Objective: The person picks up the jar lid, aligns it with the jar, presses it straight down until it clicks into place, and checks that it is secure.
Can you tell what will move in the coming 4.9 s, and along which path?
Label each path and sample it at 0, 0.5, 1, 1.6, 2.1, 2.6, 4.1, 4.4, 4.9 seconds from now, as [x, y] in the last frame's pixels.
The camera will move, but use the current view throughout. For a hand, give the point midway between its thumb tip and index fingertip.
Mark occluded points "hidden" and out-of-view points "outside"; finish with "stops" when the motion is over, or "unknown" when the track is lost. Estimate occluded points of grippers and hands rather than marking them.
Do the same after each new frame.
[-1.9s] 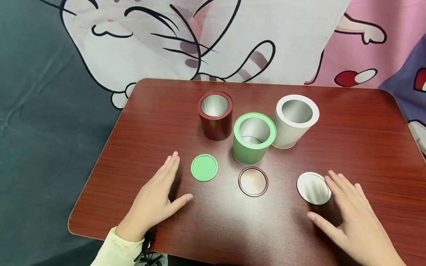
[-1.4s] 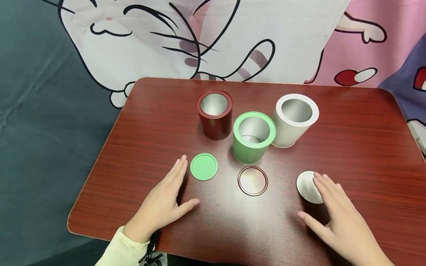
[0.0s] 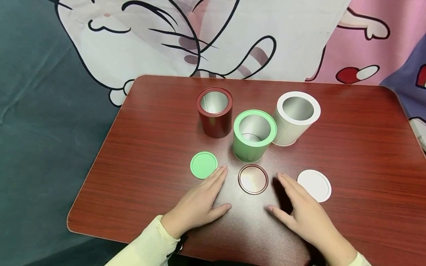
dark red round lid: [253, 179] [253, 179] [253, 179] [253, 179] [253, 179] [253, 177] [251, 176] [248, 174] [244, 170]
left hand: [228, 188] [233, 186] [236, 185] [238, 184] [241, 183] [241, 182] [240, 179] [236, 177] [231, 175]
right hand: [273, 192] [269, 191] [268, 188] [266, 185] [264, 180] [264, 177] [265, 180] [260, 178] unknown

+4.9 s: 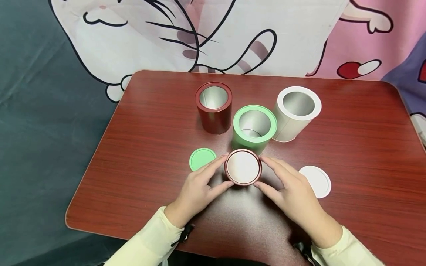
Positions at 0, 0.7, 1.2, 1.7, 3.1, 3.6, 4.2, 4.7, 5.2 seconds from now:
dark red round lid: [243, 167] [235, 161] [232, 155] [229, 149] [225, 137] [222, 134] [218, 131] [218, 127] [216, 123]
left hand: [230, 171] [221, 165] [219, 159] [216, 153] [211, 141] [208, 138] [205, 135] [205, 129] [203, 126]

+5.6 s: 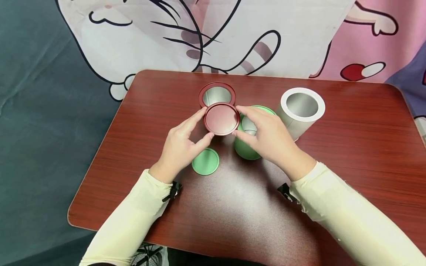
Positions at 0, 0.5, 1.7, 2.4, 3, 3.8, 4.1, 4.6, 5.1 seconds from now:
dark red round lid: [222, 119] [221, 115] [219, 108] [217, 106] [216, 101] [216, 97] stops
left hand: [208, 121] [208, 116] [207, 110] [206, 107] [205, 101] [205, 96] [204, 95] stops
right hand: [235, 120] [233, 116] [232, 109] [229, 107] [229, 102] [228, 97] [228, 95] stops

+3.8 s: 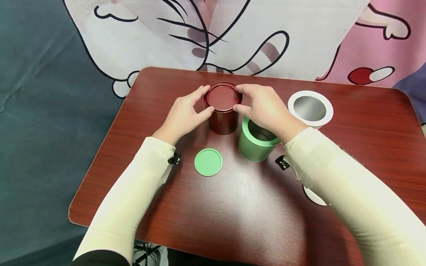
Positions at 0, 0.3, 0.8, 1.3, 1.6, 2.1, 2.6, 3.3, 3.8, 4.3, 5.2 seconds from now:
left hand: [211, 96] [210, 95] [210, 94] [211, 93] [213, 93] [213, 94] [212, 94] [208, 97] [205, 102] [202, 108] [199, 113]

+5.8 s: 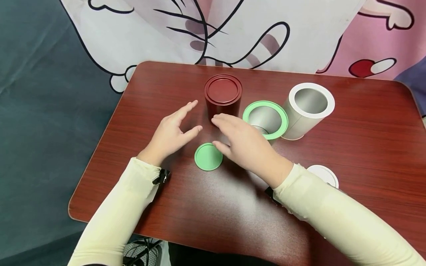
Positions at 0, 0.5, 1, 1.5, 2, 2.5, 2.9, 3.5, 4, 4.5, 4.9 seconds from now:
left hand: [198, 114] [199, 124] [203, 134] [203, 142] [202, 152] [202, 155] [202, 155] [202, 156] [202, 154] [199, 150] [198, 150]
right hand: [213, 132] [214, 142] [217, 148] [217, 150] [217, 153] [217, 157] [216, 157] [216, 157] [218, 154] [218, 151] [217, 151]

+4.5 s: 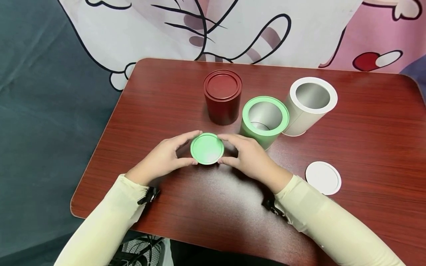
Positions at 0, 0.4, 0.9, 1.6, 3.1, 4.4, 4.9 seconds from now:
green round lid: [207, 149] [206, 148] [206, 147] [209, 139] [242, 127] [259, 122] [263, 118]
left hand: [198, 148] [197, 147] [196, 147] [198, 138] [232, 126] [250, 120] [253, 116]
right hand: [217, 149] [217, 149] [217, 148] [221, 140] [256, 130] [274, 125] [278, 122]

